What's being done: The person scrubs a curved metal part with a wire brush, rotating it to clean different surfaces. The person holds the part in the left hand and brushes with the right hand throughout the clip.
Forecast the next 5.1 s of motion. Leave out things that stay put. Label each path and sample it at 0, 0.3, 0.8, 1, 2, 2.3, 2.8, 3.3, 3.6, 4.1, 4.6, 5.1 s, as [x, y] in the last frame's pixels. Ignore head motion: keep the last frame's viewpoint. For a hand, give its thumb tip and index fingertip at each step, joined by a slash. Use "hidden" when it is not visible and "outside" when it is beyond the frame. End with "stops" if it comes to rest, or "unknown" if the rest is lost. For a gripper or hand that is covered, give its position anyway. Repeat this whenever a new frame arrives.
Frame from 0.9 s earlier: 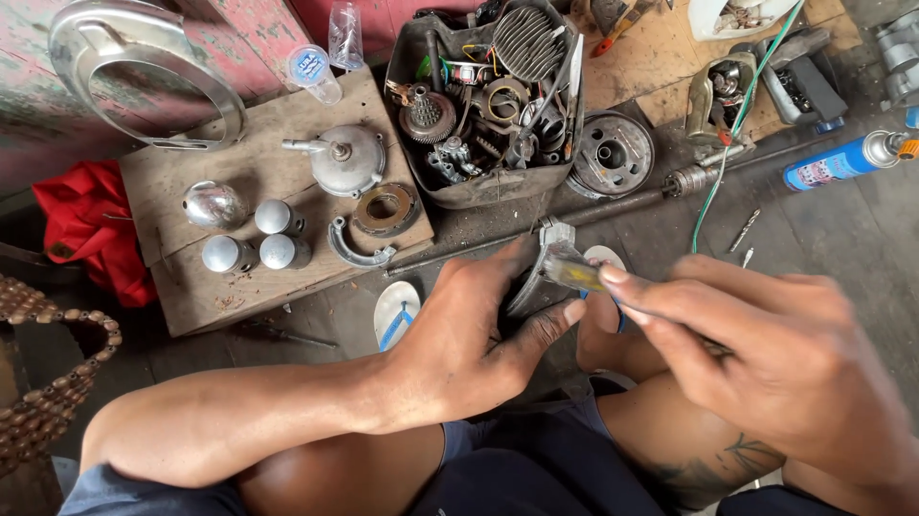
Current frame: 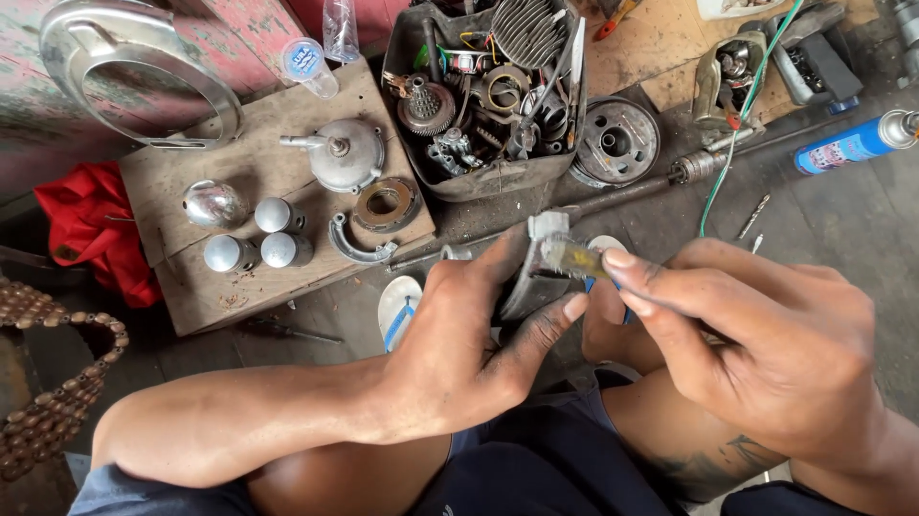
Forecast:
curved gray metal brake shoe: [534, 272] [545, 275] [543, 268] [544, 269] [538, 266] [542, 276] [541, 276] [542, 282] [537, 285] [545, 288] [537, 294] [551, 299]
yellow-handled wire brush: [617, 271] [617, 270] [611, 268] [614, 275] [612, 264] [605, 276] [610, 279] [619, 292] [626, 295] [638, 251] [619, 308] [624, 295]
left hand: [579, 306]/[574, 248] [581, 309]/[571, 268] [579, 301]/[571, 270] [580, 298]/[574, 267] [575, 292]/[571, 284] [579, 304]/[573, 279] [579, 306]/[564, 288] [579, 316]/[576, 279] [576, 316]/[564, 293] [582, 328]/[562, 304] [574, 332]/[575, 300] [590, 333]/[580, 323]
right hand: [659, 276]/[636, 268] [651, 283]/[627, 275] [648, 279]/[618, 270] [642, 278]/[621, 276] [645, 277]/[616, 263] [652, 281]/[618, 276] [660, 283]/[625, 287] [654, 300]/[623, 290] [661, 302]/[634, 306] [677, 260]/[644, 251] [646, 315]/[623, 301] [653, 308]/[628, 292]

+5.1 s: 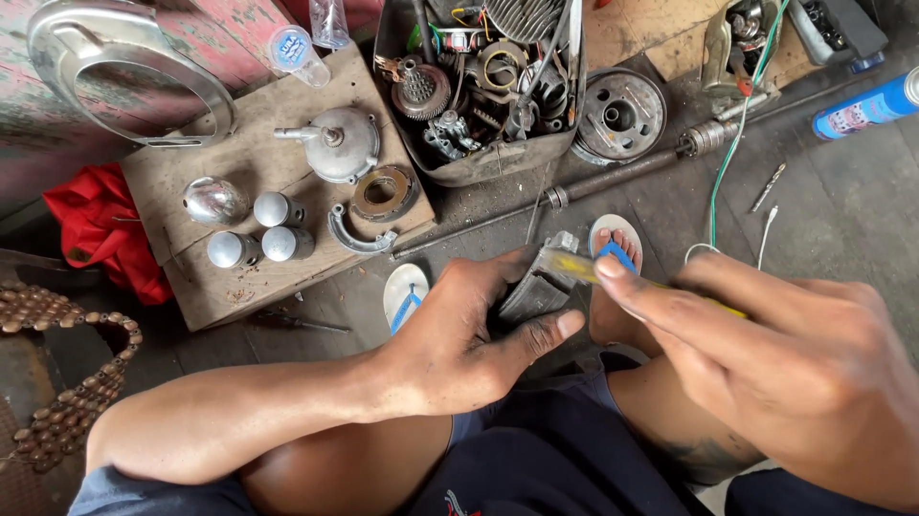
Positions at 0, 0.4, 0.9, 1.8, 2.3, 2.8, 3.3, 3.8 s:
curved gray metal brake shoe: [537, 285] [531, 278] [540, 276] [546, 290] [512, 249] [426, 261] [615, 289] [575, 306]
yellow-handled wire brush: [613, 278] [612, 280] [626, 266] [598, 264] [738, 159] [608, 218] [708, 184] [646, 237]
left hand: [577, 319]/[569, 308] [576, 311]/[574, 297] [584, 311]/[579, 301] [587, 317]/[576, 312] [565, 297]/[563, 268] [312, 136]/[413, 164] [504, 219]/[512, 168] [608, 369]/[576, 337]
right hand: [644, 291]/[617, 276] [650, 297]/[622, 280] [669, 280]/[641, 271] [632, 287]/[613, 277] [694, 220]/[739, 147] [549, 278]/[551, 181] [681, 241]/[638, 216] [662, 286]/[649, 236]

